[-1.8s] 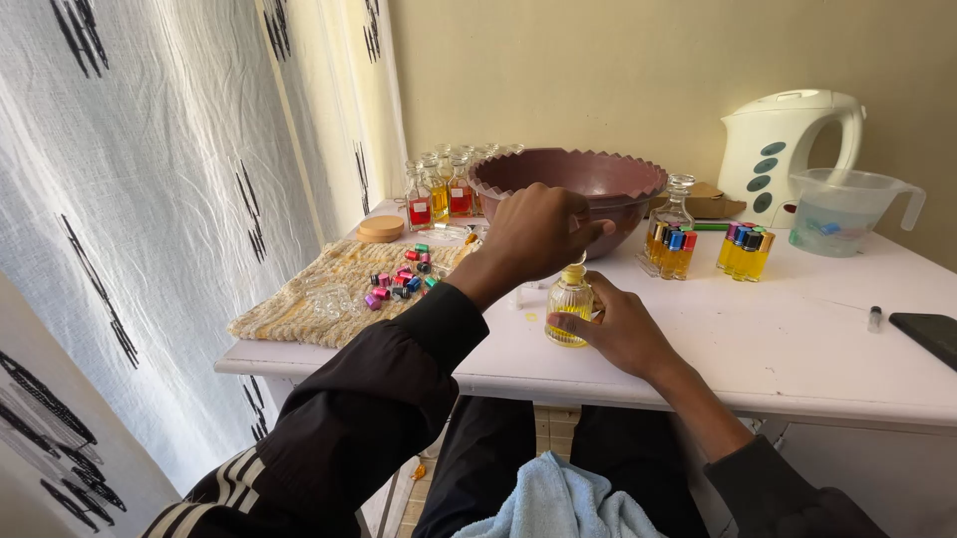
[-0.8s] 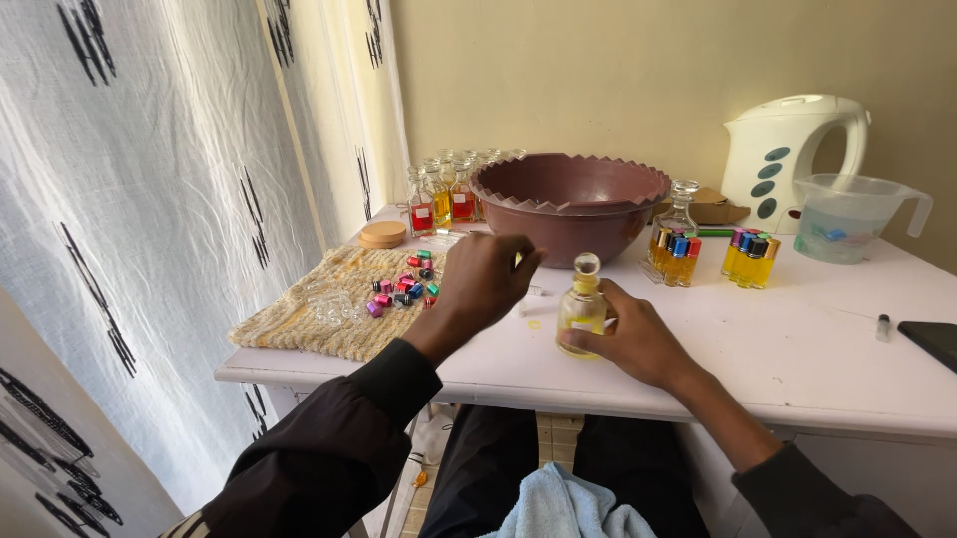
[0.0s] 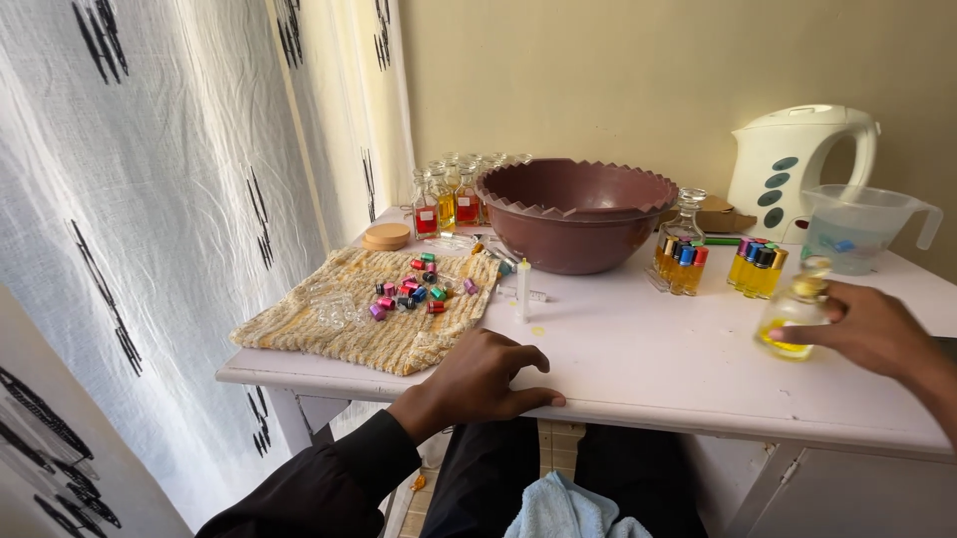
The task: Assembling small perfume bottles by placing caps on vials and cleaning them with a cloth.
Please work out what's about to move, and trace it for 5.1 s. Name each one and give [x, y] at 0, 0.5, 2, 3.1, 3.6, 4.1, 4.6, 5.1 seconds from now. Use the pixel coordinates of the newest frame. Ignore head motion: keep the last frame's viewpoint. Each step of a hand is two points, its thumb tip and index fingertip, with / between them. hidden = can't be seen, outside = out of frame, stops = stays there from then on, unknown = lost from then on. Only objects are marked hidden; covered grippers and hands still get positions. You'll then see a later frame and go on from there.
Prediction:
round glass bottle of yellow perfume: [794, 320] [835, 292] [769, 245] [740, 241] stops
round glass stopper: [815, 267] [859, 246] [780, 212] [753, 208] stops
left hand: [561, 402]/[543, 371] [556, 405]/[542, 374] [559, 409]/[538, 383] [563, 410]/[541, 380] [570, 412]/[544, 381] [573, 414]/[546, 381] [569, 382]/[528, 385] [577, 406]/[542, 321]
right hand: [770, 333]/[799, 322] [806, 298]/[854, 270] [803, 234]/[792, 245] [815, 217]/[779, 239] [841, 216]/[816, 238] [803, 216]/[797, 206] [629, 347]/[629, 333] [622, 335]/[655, 265]

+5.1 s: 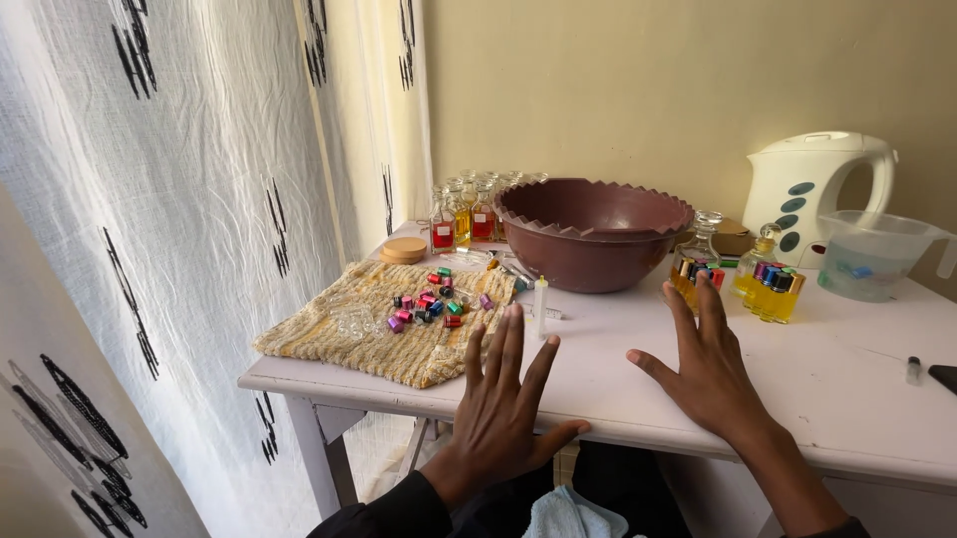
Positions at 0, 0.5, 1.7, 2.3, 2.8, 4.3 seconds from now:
left hand: [589, 425]/[555, 338] [596, 438]/[546, 396] [594, 433]/[560, 379] [593, 431]/[554, 386] [594, 430]/[556, 386] [493, 268]/[484, 260]
right hand: [634, 355]/[668, 286] [625, 372]/[626, 362] [624, 366]/[629, 350] [629, 361]/[633, 340] [633, 357]/[641, 343] [625, 375]/[626, 366]

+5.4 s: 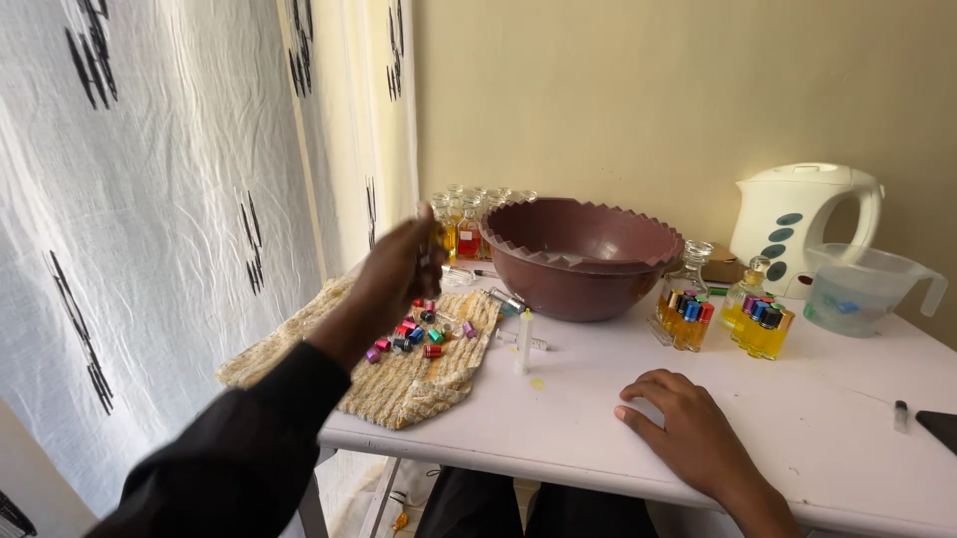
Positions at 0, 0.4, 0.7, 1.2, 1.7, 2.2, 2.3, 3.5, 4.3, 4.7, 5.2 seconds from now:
gold vial cap: hidden [474, 339] [516, 332] [538, 369] [557, 399] [567, 388] [567, 385] [555, 393] [429, 344] stops
small clear glass vial: [425, 254] [468, 378] [510, 366] [523, 382] [532, 402] [537, 392] [533, 390] [380, 332] hidden hidden hidden
left hand: [426, 209]/[440, 242] [474, 358]/[496, 339] [522, 359]/[515, 330] [544, 393]/[526, 373] [539, 413]/[536, 394] [543, 398]/[543, 382] [543, 397]/[544, 382] [402, 336]/[403, 322] [408, 327]/[405, 325] [436, 263]/[441, 266] [457, 255]/[469, 249]
right hand: [620, 409]/[621, 403] [620, 411]/[620, 405] [592, 362]/[587, 379] [541, 356]/[543, 382] [560, 385]/[558, 411] [564, 395]/[561, 382] [559, 394]/[557, 368] [543, 406]/[544, 385] [460, 400]/[448, 364] [488, 424]/[486, 407] [492, 417]/[491, 410]

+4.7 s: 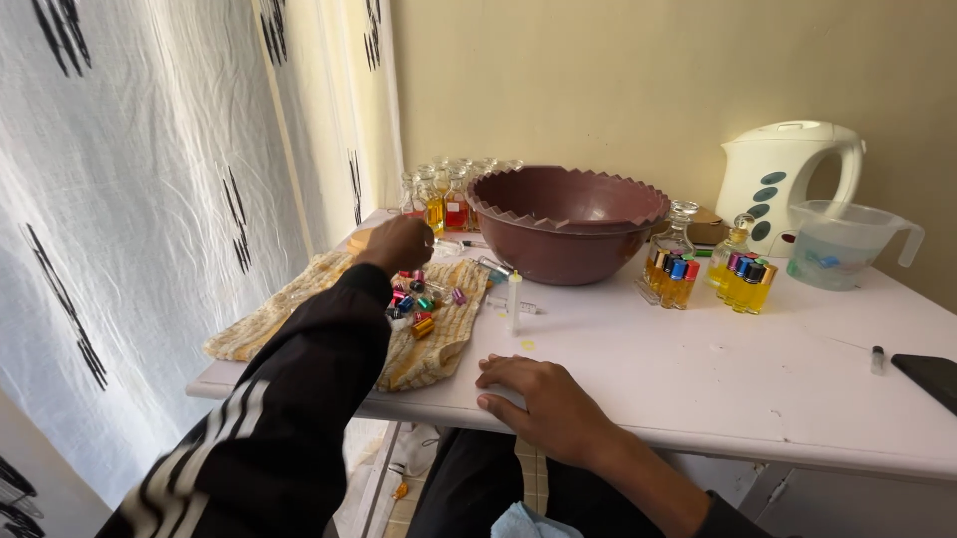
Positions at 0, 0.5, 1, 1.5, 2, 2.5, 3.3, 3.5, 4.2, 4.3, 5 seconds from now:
small clear glass vial: hidden hidden hidden hidden hidden [489, 230] [473, 269] [475, 277] [472, 275] [475, 284] [477, 287]
left hand: [422, 245]/[428, 248] [444, 236]/[456, 230] [440, 245]/[449, 250] [430, 219]/[428, 222] [413, 201]/[418, 163] [488, 255]/[497, 197] [464, 275]/[461, 270] [461, 261]/[452, 276] [464, 246]/[443, 281] [469, 247]/[442, 286] [478, 252]/[440, 296]
right hand: [482, 403]/[479, 387] [485, 396]/[484, 389] [484, 404]/[485, 400] [475, 391]/[475, 384] [462, 321]/[454, 315] [478, 247]/[499, 217] [488, 274]/[483, 268] [488, 272]/[479, 268] [483, 281]/[475, 277] [483, 285]/[472, 286] [478, 303]/[482, 293]

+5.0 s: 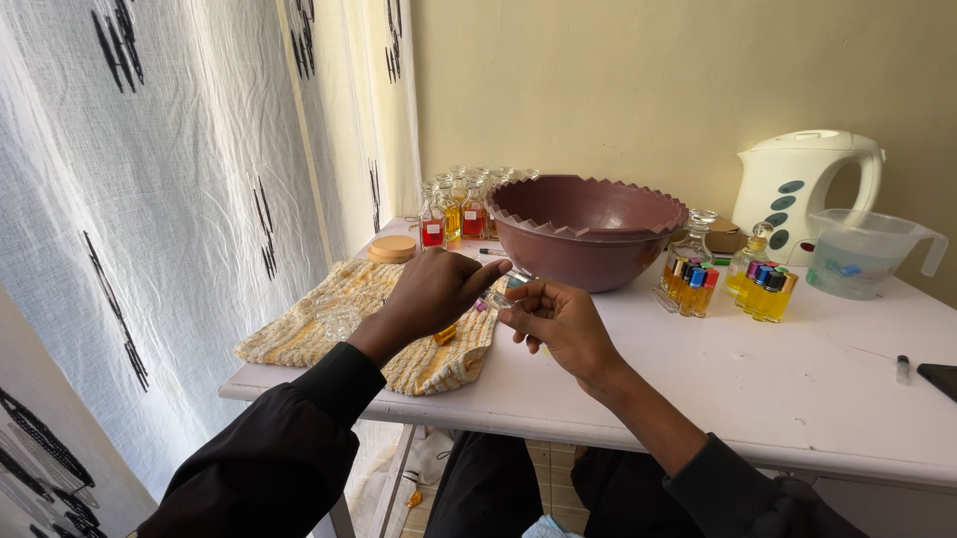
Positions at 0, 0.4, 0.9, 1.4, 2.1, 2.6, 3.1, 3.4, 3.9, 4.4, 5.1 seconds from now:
small clear glass vial: [502, 294] [508, 306] [524, 328] [534, 339] [532, 356] [531, 357] [532, 357] [531, 356] [532, 357] [533, 360] [540, 355]
left hand: [504, 260]/[466, 303] [498, 255]/[467, 296] [465, 351]/[458, 343] [427, 334]/[429, 319] [419, 329]/[439, 310] [420, 320]/[437, 299] [417, 318]/[433, 299] [416, 317]/[430, 302] [416, 323]/[413, 312] [414, 322]/[410, 317] [529, 383]/[517, 365]
right hand: [503, 311]/[506, 301] [505, 318]/[508, 300] [522, 319]/[510, 286] [532, 343]/[534, 304] [526, 351]/[533, 308] [526, 352]/[533, 308] [526, 353]/[533, 311] [526, 354]/[528, 316] [526, 356]/[528, 319] [522, 359]/[542, 326] [519, 356]/[550, 333]

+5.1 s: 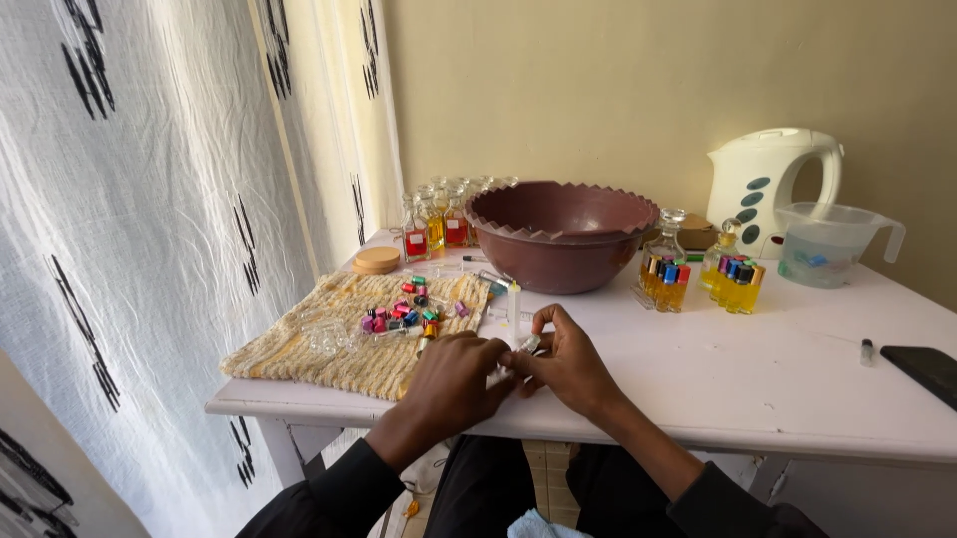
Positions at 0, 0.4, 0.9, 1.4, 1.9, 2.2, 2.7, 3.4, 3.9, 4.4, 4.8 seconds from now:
small clear glass vial: [520, 353] [408, 331] [404, 342] hidden hidden hidden hidden [403, 336] stops
clear vial with teal cap: [498, 288] [498, 288] [498, 288] [498, 288] hidden hidden hidden hidden hidden hidden [495, 309]
left hand: [512, 381]/[500, 364] [407, 344]/[411, 333] [395, 347]/[402, 339] [426, 320]/[416, 322] [485, 300]/[493, 295] [500, 285]/[501, 282] [480, 293]/[488, 282] [504, 287]/[494, 280] [500, 280]/[485, 273] [471, 235]/[450, 257] [509, 279]/[488, 292]
right hand: [502, 355]/[531, 332] [509, 351]/[522, 318] [512, 349]/[517, 327] [528, 329]/[539, 352] [538, 347]/[545, 361] [537, 346]/[544, 359] [535, 348]/[543, 361] [534, 350]/[541, 363] [532, 352]/[538, 364] [536, 352]/[542, 364] [531, 333]/[530, 311]

